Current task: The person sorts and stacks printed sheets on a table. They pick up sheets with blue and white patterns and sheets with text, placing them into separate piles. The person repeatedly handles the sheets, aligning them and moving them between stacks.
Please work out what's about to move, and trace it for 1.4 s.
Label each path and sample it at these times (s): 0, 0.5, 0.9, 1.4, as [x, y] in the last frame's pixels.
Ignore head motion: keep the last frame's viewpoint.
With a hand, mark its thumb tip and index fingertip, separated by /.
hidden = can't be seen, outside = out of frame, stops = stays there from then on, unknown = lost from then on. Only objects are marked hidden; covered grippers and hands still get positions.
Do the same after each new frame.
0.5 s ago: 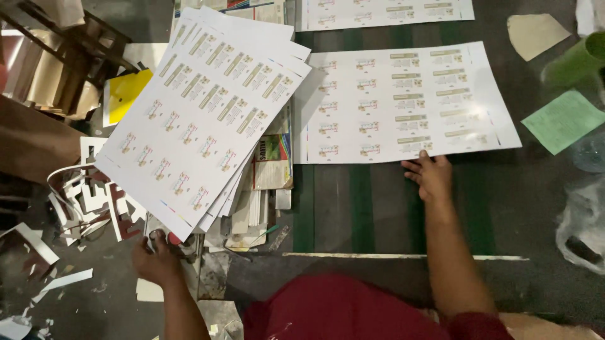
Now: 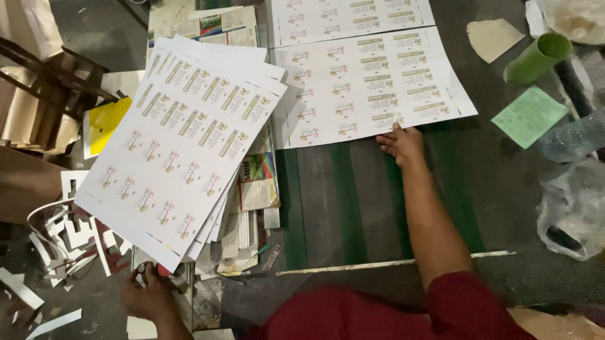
white printed label sheet: [369, 86] [365, 73] stops
right hand: [395, 123]/[389, 123] [397, 144]/[391, 146] [413, 164]/[406, 162] [395, 173]/[388, 169]

